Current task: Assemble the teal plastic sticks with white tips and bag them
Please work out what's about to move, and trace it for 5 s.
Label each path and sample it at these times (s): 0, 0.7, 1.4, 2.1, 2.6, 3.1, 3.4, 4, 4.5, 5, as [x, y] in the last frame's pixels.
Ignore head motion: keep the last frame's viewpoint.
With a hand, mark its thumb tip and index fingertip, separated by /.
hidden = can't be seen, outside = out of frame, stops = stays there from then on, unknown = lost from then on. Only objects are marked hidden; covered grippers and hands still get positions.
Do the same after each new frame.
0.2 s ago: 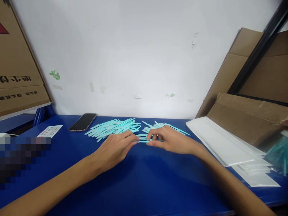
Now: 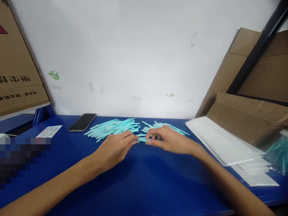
teal plastic stick: [148, 140] [144, 143] [153, 135] hidden hidden hidden hidden hidden hidden hidden
pile of teal plastic sticks: [161, 129] [161, 129] [161, 129] [161, 129] [159, 133] [158, 133] [158, 133] [159, 135] [155, 134] [155, 134]
left hand: [135, 142]/[139, 141] [139, 144]/[142, 140] [133, 134]/[135, 129] [121, 126]/[125, 126] [124, 130]/[125, 123] [127, 137]/[129, 123] [128, 137]/[129, 124] [117, 124]/[115, 116] [122, 131]/[115, 119] [122, 132]/[116, 119]
right hand: [148, 143]/[148, 144] [143, 147]/[145, 140] [151, 136]/[149, 139] [164, 124]/[164, 125] [163, 125]/[162, 120] [160, 130]/[161, 123] [160, 138]/[160, 124] [160, 130]/[161, 122] [155, 144]/[156, 124] [157, 143]/[153, 126]

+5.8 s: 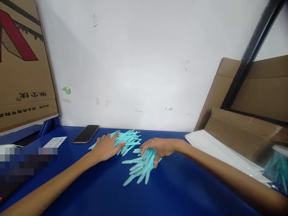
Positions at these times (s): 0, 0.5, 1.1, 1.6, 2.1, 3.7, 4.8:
pile of teal plastic sticks: [119, 142] [125, 147] [131, 151] [126, 153] stops
pile of teal plastic sticks: [144, 164] [145, 161] [149, 163] stops
long white plastic bag: [217, 152] [217, 152] [217, 152] [217, 152] [217, 152] [215, 153] [175, 116]
left hand: [125, 142]/[119, 134] [131, 146]/[125, 139] [130, 144]/[128, 144] [110, 133]/[106, 140] stops
right hand: [154, 170]/[141, 157] [160, 158]/[152, 136] [154, 164]/[151, 150] [166, 129]/[167, 137] [166, 134]/[169, 138] [186, 139]/[191, 136] [185, 118]/[186, 109]

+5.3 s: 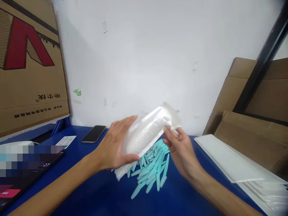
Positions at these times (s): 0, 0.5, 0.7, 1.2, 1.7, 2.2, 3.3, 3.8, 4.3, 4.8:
pile of teal plastic sticks: [154, 166] [154, 166] [156, 166] [155, 165] [153, 159] [152, 157] [158, 154] stops
long white plastic bag: [145, 136] [123, 123] [119, 125] [121, 126] [120, 126] [119, 127] [113, 135] [106, 147] [104, 150] [104, 150]
handful of teal plastic sticks: hidden hidden hidden hidden hidden [154, 161] [161, 135] [157, 138] [150, 146] [149, 147]
left hand: [141, 159]/[138, 118] [121, 132]/[125, 113] [119, 130]/[122, 115] [119, 132]/[123, 117] [119, 132]/[124, 117] [119, 133]/[124, 118] [121, 135]/[121, 122] [127, 132]/[122, 119] [143, 146]/[144, 147] [143, 146]/[141, 151]
right hand: [167, 128]/[168, 123] [159, 143]/[155, 138] [163, 164]/[154, 151] [158, 171]/[154, 161] [152, 169]/[154, 163] [153, 164]/[151, 163] [170, 142]/[162, 136] [169, 143]/[159, 137] [160, 153]/[152, 147] [160, 152]/[151, 146]

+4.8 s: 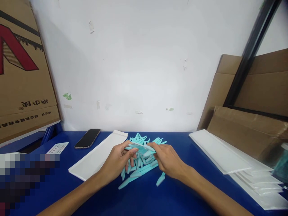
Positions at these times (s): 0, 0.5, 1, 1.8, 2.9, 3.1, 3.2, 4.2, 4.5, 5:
handful of teal plastic sticks: [144, 149] [144, 150] [144, 152] [154, 136] [152, 139] [152, 137] [153, 137] [155, 136] [161, 133] [157, 137]
teal plastic stick: [162, 177] [162, 177] [162, 177] [162, 177] [162, 177] [162, 177] [172, 174] [173, 164] [154, 150] [154, 152]
teal plastic stick: [135, 178] [135, 178] [135, 178] [135, 178] [155, 169] [163, 173] [166, 171] [146, 180] [139, 183] [139, 183]
left hand: [138, 148]/[136, 154] [138, 151]/[138, 154] [138, 153]/[141, 151] [132, 144]/[133, 149] [150, 175]/[148, 180] [159, 178]/[157, 180] [166, 181]/[161, 179] [147, 164]/[157, 161] [131, 151]/[143, 148] [132, 152]/[144, 148]
right hand: [155, 153]/[147, 148] [154, 154]/[146, 149] [153, 157]/[146, 153] [160, 141]/[155, 136] [159, 143]/[153, 137] [160, 142]/[154, 136] [160, 142]/[154, 136] [160, 140]/[155, 137] [161, 135]/[158, 135] [158, 139]/[158, 143]

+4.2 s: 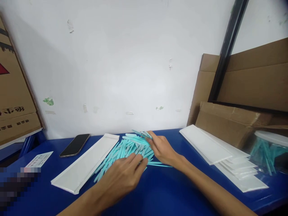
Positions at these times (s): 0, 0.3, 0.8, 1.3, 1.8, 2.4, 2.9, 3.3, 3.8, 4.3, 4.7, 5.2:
handful of teal plastic sticks: [143, 136] [149, 133] [145, 138] [146, 136] [146, 137] [146, 136] [141, 145] [139, 149] [137, 155] [138, 145] [146, 135] [137, 147]
teal plastic stick: [155, 164] [137, 151] [136, 154] [137, 155] [137, 155] [137, 157] [137, 159] hidden hidden hidden hidden hidden
teal plastic stick: [135, 182] [126, 187] stops
left hand: [135, 166]/[146, 162] [118, 154]/[130, 150] [120, 155]/[131, 150] [118, 156]/[131, 151] [118, 156]/[131, 150] [117, 156]/[132, 151] [120, 156]/[133, 152] [124, 153]/[129, 149] [125, 154]/[129, 147] [112, 149]/[116, 130] [116, 147]/[118, 133] [149, 138]/[141, 120]
right hand: [148, 140]/[143, 138] [149, 135]/[146, 135] [146, 139]/[146, 143] [147, 137]/[152, 143] [148, 137]/[151, 143] [147, 137]/[149, 144] [142, 141]/[148, 149] [137, 158]/[146, 157] [141, 161]/[147, 161] [141, 150]/[144, 152] [143, 139]/[145, 152] [136, 155]/[133, 163]

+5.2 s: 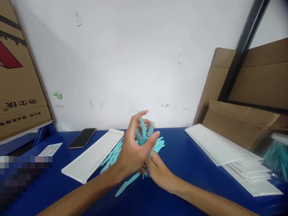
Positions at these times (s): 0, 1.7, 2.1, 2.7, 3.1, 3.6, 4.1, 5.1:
handful of teal plastic sticks: [144, 143] [148, 157] [148, 159] [148, 162] [149, 164] [147, 159] [147, 160] [148, 162]
left hand: [157, 134]/[148, 116] [165, 159]/[161, 162] [165, 152]/[162, 153] [167, 155]/[164, 163] [171, 158]/[158, 171] [167, 149]/[169, 154] [166, 148]/[171, 149] [169, 163]/[158, 169]
right hand: [143, 151]/[139, 158] [135, 175]/[147, 182] [136, 177]/[146, 182] [135, 180]/[146, 186] [136, 187]/[144, 191] [134, 184]/[142, 187] [135, 183]/[143, 188] [135, 188]/[140, 184]

